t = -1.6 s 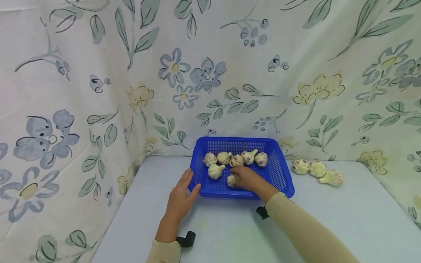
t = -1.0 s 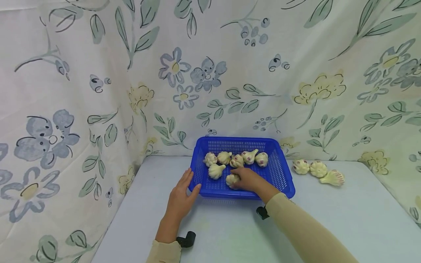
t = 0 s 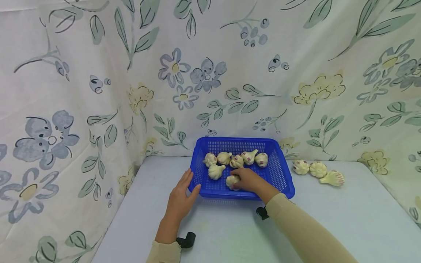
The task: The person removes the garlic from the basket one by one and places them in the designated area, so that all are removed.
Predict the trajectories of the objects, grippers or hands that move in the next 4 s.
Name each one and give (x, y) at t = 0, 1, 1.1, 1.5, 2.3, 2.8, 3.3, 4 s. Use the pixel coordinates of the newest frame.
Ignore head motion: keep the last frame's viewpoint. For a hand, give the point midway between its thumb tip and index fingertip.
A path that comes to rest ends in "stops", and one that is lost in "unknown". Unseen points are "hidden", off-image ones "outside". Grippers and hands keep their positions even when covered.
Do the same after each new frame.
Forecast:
white garlic bulb: (232, 182) (233, 181) (233, 181) (232, 181) (230, 180) (230, 178) (229, 172) (259, 158)
right hand: (231, 181) (232, 181) (232, 182) (231, 182) (228, 179) (229, 177) (229, 171) (259, 159)

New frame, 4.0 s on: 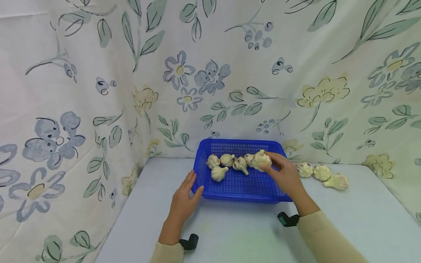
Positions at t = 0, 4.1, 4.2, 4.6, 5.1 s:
white garlic bulb: (262, 160) (351, 195) stops
right hand: (263, 161) (365, 190) (364, 186) (320, 165) (277, 164)

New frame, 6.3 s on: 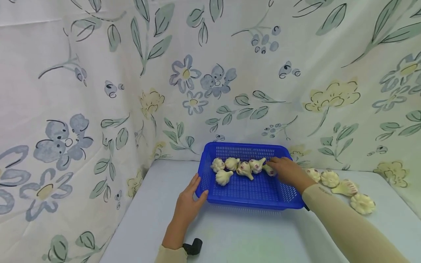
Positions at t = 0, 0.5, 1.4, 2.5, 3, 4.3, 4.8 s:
purple-streaked garlic bulb: (270, 169) (271, 174) (271, 180) (268, 169) (289, 159) hidden (383, 219)
right hand: (273, 170) (270, 176) (269, 180) (268, 170) (290, 159) unknown

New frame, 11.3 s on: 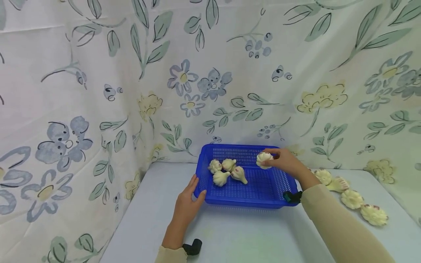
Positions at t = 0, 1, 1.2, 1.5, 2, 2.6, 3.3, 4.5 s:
white garlic bulb: (264, 160) (290, 158) (299, 159) (309, 166) (315, 179) (311, 192) (311, 190) (312, 188)
right hand: (262, 158) (290, 155) (299, 156) (310, 163) (320, 178) (315, 190) (314, 187) (317, 186)

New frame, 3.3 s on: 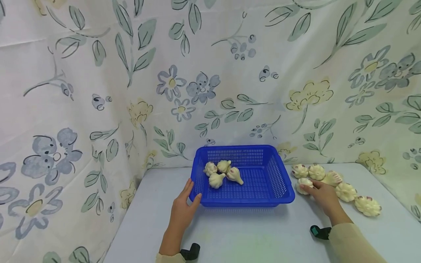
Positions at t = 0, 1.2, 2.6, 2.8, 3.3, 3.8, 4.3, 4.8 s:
right hand: (308, 183) (310, 182) (302, 157) (285, 147) (240, 155) (229, 167) (230, 175) (230, 177)

